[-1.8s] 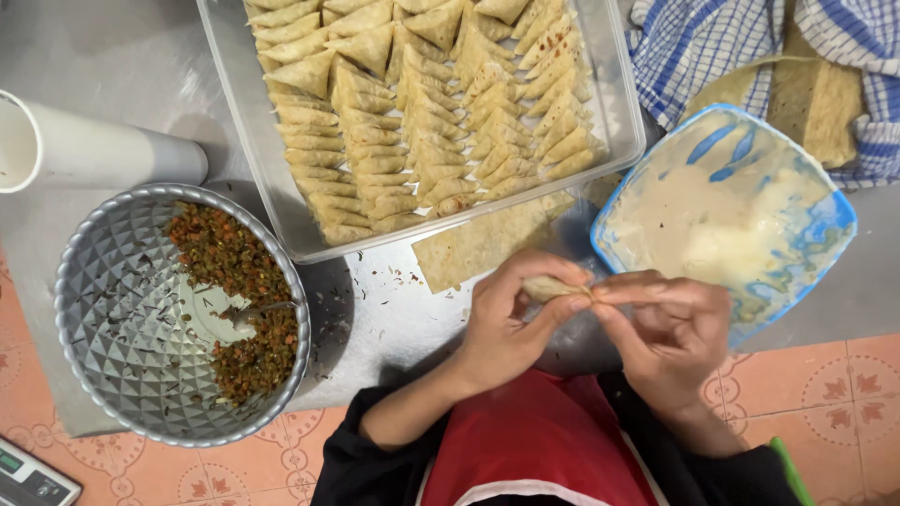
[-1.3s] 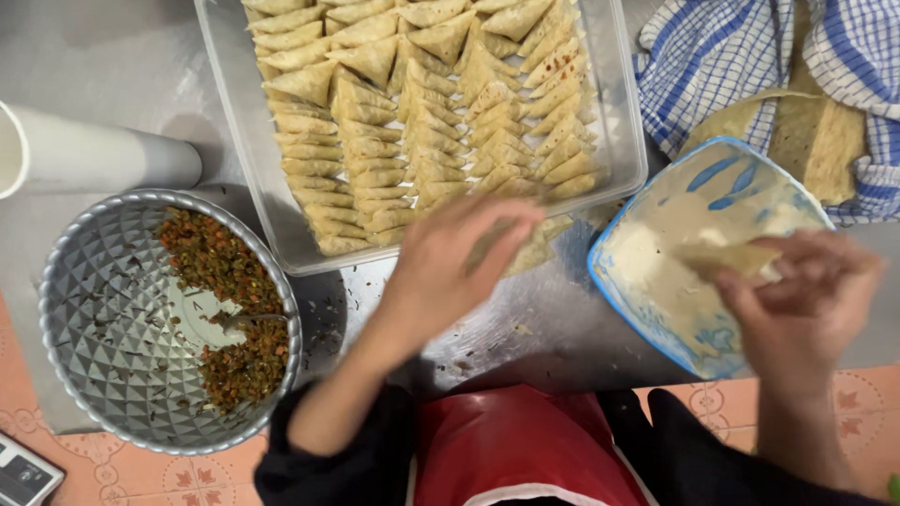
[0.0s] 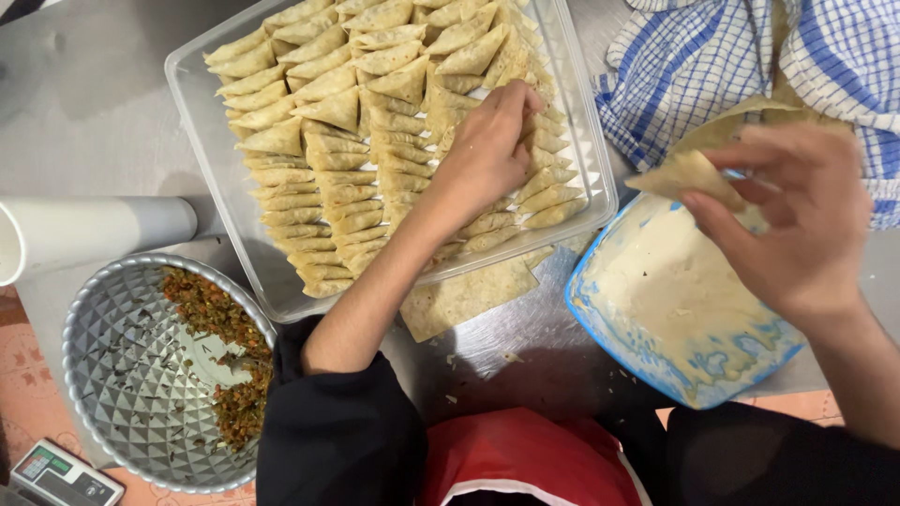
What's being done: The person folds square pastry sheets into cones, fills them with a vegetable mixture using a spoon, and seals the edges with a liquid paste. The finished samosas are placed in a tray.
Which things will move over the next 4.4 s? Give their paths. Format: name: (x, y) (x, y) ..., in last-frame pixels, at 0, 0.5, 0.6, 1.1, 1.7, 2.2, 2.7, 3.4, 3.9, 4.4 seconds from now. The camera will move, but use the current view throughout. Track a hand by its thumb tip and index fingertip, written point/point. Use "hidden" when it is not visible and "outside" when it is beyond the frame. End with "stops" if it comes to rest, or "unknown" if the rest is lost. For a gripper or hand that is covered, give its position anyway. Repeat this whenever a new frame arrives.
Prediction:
folded triangular samosa: (686, 179) (545, 81) (522, 98) (521, 98) (511, 109) hidden hidden hidden hidden hidden
pastry sheet / samosa wrapper: (471, 292) (471, 292) (471, 292) (471, 292) (471, 292) (471, 292) (471, 292) (458, 303) (465, 308) (529, 354)
left hand: (515, 150)/(532, 109) (523, 172)/(534, 124) (522, 172)/(537, 119) (519, 179)/(538, 128) (514, 180)/(528, 128) (516, 167)/(526, 126) (456, 339)/(453, 323) (417, 340)/(408, 320) (447, 377)/(435, 358) (360, 355)/(348, 344)
right hand: (698, 194)/(755, 133) (562, 87)/(552, 28) (551, 95)/(525, 39) (541, 96)/(509, 49) (550, 104)/(502, 82) (541, 111)/(509, 85) (586, 147)/(571, 130) (526, 267)/(540, 232) (474, 358)/(486, 323) (638, 351)/(657, 345)

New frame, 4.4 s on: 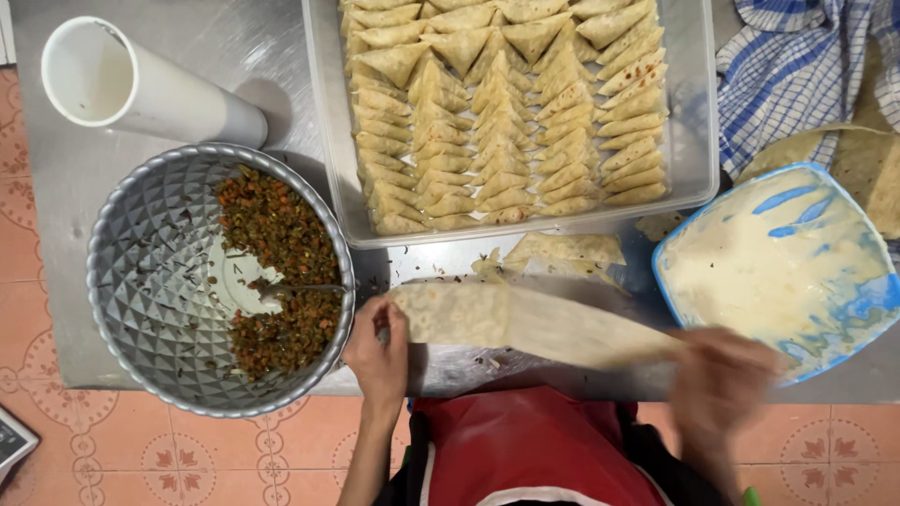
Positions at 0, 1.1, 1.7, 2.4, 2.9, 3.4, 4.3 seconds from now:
pastry sheet / samosa wrapper: (584, 332) (534, 311) (538, 312) (544, 310) (521, 327) (556, 307) (545, 241)
pastry sheet / samosa wrapper: (450, 312) (412, 300) stops
left hand: (396, 310)/(386, 297) (514, 303)/(514, 283) (514, 301)/(512, 277) (513, 298)/(511, 275) (512, 296)/(520, 269) (563, 308)/(557, 248) (507, 276)/(515, 257)
right hand: (682, 348)/(707, 343) (611, 141)/(678, 66) (645, 127)/(716, 63) (629, 139)/(675, 70) (552, 348)/(579, 291) (571, 312)/(607, 259) (563, 252)/(606, 181)

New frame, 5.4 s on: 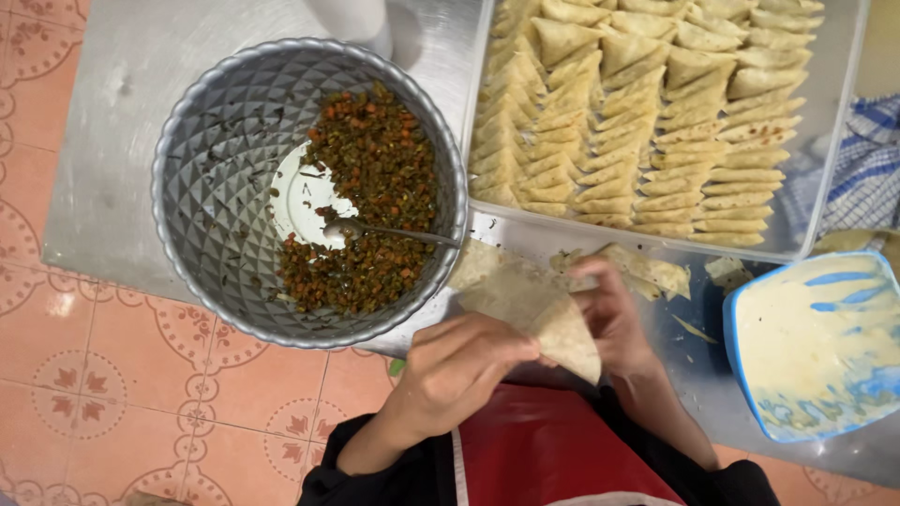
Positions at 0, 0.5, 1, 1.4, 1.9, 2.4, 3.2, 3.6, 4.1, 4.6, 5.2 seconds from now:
pastry sheet / samosa wrapper: (551, 320) (529, 351) (406, 319) (237, 272) (269, 250) (296, 236) (359, 201) (326, 206) (311, 221) (382, 240) (422, 212)
metal spoon: (385, 231) (385, 231) (389, 210) (359, 149) (406, 228) (419, 232) (408, 198) (441, 176) (461, 201) (365, 208) (365, 208)
left hand: (522, 352)/(527, 338) (452, 380)/(479, 354) (429, 335)/(419, 318) (290, 264)/(274, 251) (307, 255)/(283, 237) (321, 251)/(302, 230) (397, 248)/(352, 187) (361, 236)/(314, 203) (343, 241)/(295, 216) (412, 271)/(371, 227) (411, 266)/(393, 231)
right hand: (559, 352)/(578, 276) (554, 321)/(544, 296) (407, 209)/(386, 179) (411, 139)/(370, 148) (434, 200)/(422, 208) (437, 215)/(432, 218) (447, 228)/(436, 250) (490, 215)/(491, 202) (500, 190)/(472, 137) (416, 264)/(402, 218) (468, 238)/(453, 201)

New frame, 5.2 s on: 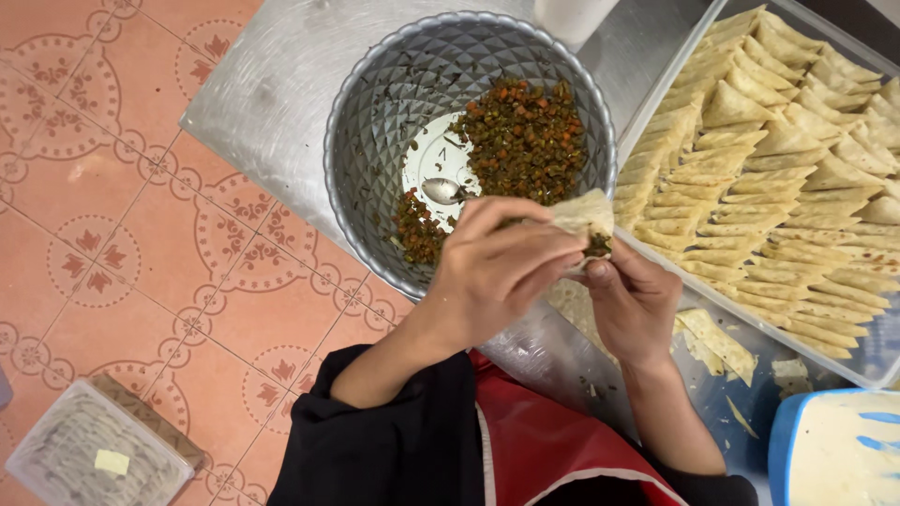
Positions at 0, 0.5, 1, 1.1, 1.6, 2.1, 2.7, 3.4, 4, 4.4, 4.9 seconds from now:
pastry sheet / samosa wrapper: (584, 228) (597, 218) (558, 220) (549, 223) (554, 233) (575, 302) (619, 266) (738, 419) (802, 438) (836, 467) (811, 406)
left hand: (580, 272)/(582, 236) (544, 255)/(537, 234) (544, 271)/(551, 262) (538, 273)/(542, 261) (560, 269)/(555, 250) (553, 315)/(549, 300) (490, 250)/(492, 211) (720, 440)/(733, 404) (792, 472)/(823, 420) (821, 498)/(841, 437) (822, 439)/(817, 387)
right hand: (596, 265)/(594, 228) (617, 248)/(623, 208) (580, 237)/(601, 194) (582, 232)/(603, 187) (572, 261)/(629, 206) (597, 299)/(616, 232) (618, 289)/(686, 255) (823, 469)/(857, 457) outside outside/(831, 452) (760, 484)/(783, 454)

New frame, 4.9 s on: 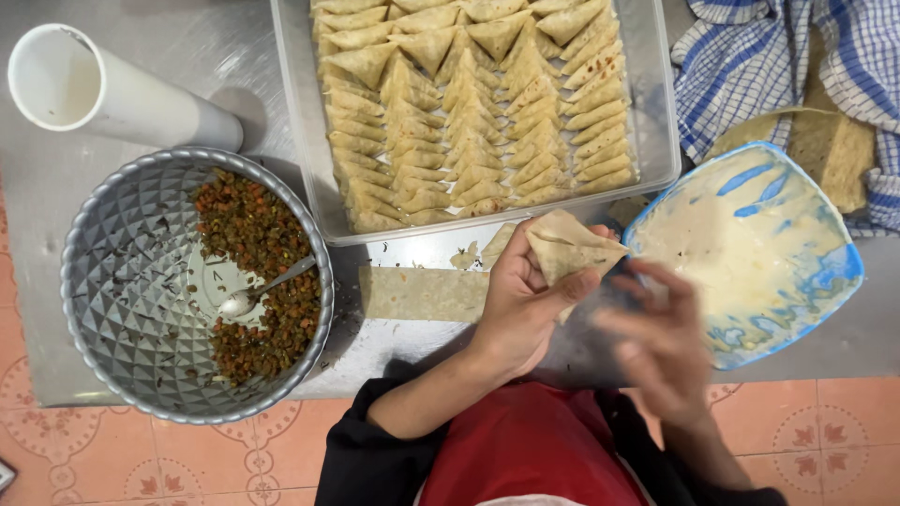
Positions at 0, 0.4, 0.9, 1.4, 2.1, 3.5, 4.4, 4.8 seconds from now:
pastry sheet / samosa wrapper: (571, 252) (565, 267) (546, 310) (460, 138) hidden hidden hidden hidden
pastry sheet / samosa wrapper: (426, 294) (426, 294) (426, 294) (426, 294) (426, 294) (539, 251) (485, 271) (500, 322)
left hand: (589, 277)/(573, 226) (582, 308)/(570, 225) (520, 332)/(527, 283) (417, 300)/(409, 290) (410, 303)/(398, 322) (480, 311)/(475, 267) (410, 326)/(396, 280) (375, 397)/(382, 369)
right hand: (605, 340)/(596, 303) (619, 294)/(648, 251) (577, 279)/(596, 246) (490, 141)/(504, 116) (402, 69)/(385, 34) (539, 258)/(589, 187) (483, 301)/(518, 245) (474, 303)/(448, 284)

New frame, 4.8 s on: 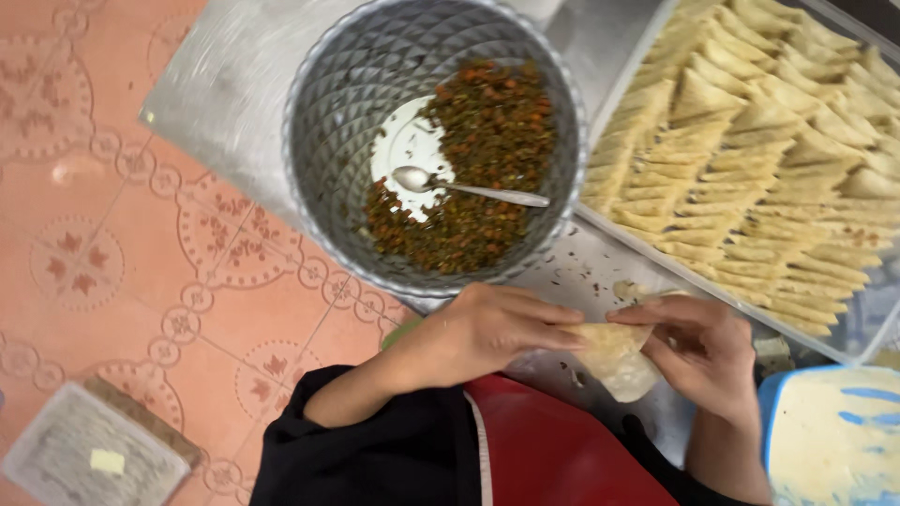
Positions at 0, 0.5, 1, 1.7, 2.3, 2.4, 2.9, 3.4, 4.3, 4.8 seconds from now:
pastry sheet / samosa wrapper: (616, 356) (461, 269) (284, 149) (296, 160) (306, 158) (306, 166) (306, 162) (422, 152) (405, 173) (466, 175)
metal spoon: (467, 188) (454, 164) (544, 44) (558, 93) (483, 135) (487, 160) (481, 207) (514, 150) (497, 161) (497, 161)
left hand: (542, 356)/(580, 340) (466, 345)/(468, 298) (362, 172)/(350, 150) (367, 169)/(355, 151) (374, 169)/(361, 153) (371, 171)/(360, 157) (369, 167)/(356, 155) (459, 204)/(447, 155) (438, 220)/(437, 189) (472, 239)/(426, 176)
right hand: (627, 329)/(625, 299) (502, 167)/(473, 133) (582, 99)/(574, 81) (618, 123)/(603, 101) (551, 142)/(513, 127) (544, 168)/(514, 152) (529, 184)/(515, 196) (578, 167)/(591, 140) (472, 238)/(467, 186) (510, 218)/(511, 178)

